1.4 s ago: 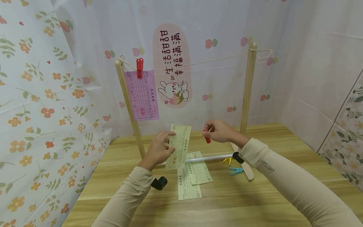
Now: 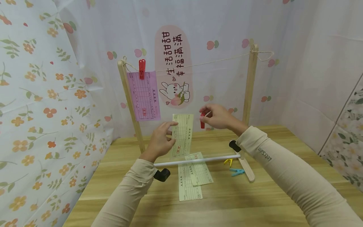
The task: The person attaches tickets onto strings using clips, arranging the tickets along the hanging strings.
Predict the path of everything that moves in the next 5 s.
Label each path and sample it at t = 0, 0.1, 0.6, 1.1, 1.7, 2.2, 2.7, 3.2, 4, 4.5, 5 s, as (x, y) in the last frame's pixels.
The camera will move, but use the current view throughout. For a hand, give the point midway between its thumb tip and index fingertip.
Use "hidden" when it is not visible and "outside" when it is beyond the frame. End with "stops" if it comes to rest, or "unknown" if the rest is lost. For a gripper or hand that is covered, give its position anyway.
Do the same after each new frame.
yellow paper ticket: (181, 135) (182, 134) (183, 131) (183, 128) (184, 124) (183, 121) (183, 117) (182, 113) (181, 108) (180, 104) (178, 101)
red plastic clip: (202, 121) (202, 120) (201, 117) (201, 112) (200, 107) (199, 103) (198, 99) (198, 95) (194, 89) (193, 84) (191, 80)
left hand: (178, 132) (178, 132) (178, 129) (178, 125) (178, 121) (178, 118) (177, 114) (176, 110) (175, 104) (174, 100) (173, 97)
right hand: (202, 116) (202, 116) (201, 112) (200, 108) (199, 103) (199, 99) (198, 94) (197, 90) (194, 82) (192, 77) (191, 73)

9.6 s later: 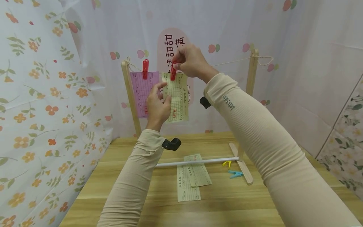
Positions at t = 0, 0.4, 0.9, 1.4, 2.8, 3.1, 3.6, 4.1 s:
left hand: (170, 89) (170, 89) (171, 89) (170, 89) (170, 91) (170, 92) (168, 93) (163, 94)
right hand: (176, 64) (176, 65) (175, 66) (174, 64) (186, 64) (189, 67) (196, 72) (204, 80)

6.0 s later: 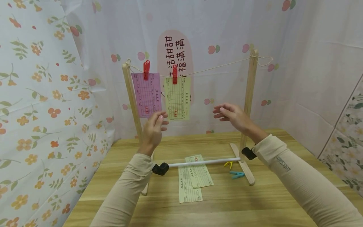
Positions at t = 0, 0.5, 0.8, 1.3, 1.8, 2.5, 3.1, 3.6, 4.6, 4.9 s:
left hand: (166, 114) (168, 119) (170, 122) (173, 127) (176, 133) (179, 140) (182, 146) (184, 154) (190, 173) (190, 178)
right hand: (219, 108) (222, 115) (224, 119) (227, 127) (228, 135) (230, 143) (231, 150) (232, 156) (235, 170) (235, 171)

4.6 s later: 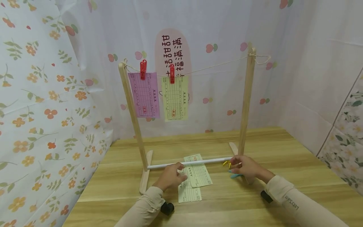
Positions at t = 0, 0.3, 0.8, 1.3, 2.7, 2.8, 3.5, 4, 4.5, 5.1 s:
yellow paper ticket: (188, 183) (188, 182) (189, 185) (187, 188) (184, 189) (183, 189) (180, 189) stops
blue plastic clip: (235, 175) (235, 174) (233, 174) (232, 174) (231, 175) (231, 175) (230, 174) (230, 174) (229, 173) (228, 171)
left hand: (188, 173) (189, 178) (188, 184) (187, 185) (183, 182) (183, 182) (178, 180) (178, 179) (178, 178) (180, 175)
right hand: (233, 169) (234, 170) (235, 172) (233, 174) (233, 176) (233, 176) (231, 176) (231, 176) (231, 174) (231, 173)

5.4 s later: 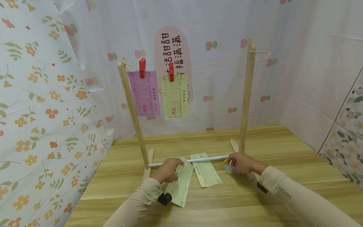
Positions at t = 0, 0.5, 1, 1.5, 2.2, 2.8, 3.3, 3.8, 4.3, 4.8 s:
yellow paper ticket: (179, 183) (178, 183) (177, 181) (178, 178) (180, 172) (182, 167) (183, 163) (188, 157) (190, 151) (192, 146)
blue plastic clip: (229, 167) (228, 166) (228, 165) (228, 164) (227, 161) (227, 158) (227, 154) (226, 149) (225, 147) (223, 143)
left hand: (181, 172) (182, 172) (181, 170) (182, 167) (183, 162) (185, 159) (187, 155) (190, 150) (190, 145) (191, 141)
right hand: (232, 169) (231, 168) (230, 167) (230, 165) (228, 163) (228, 160) (228, 156) (227, 151) (226, 148) (224, 144)

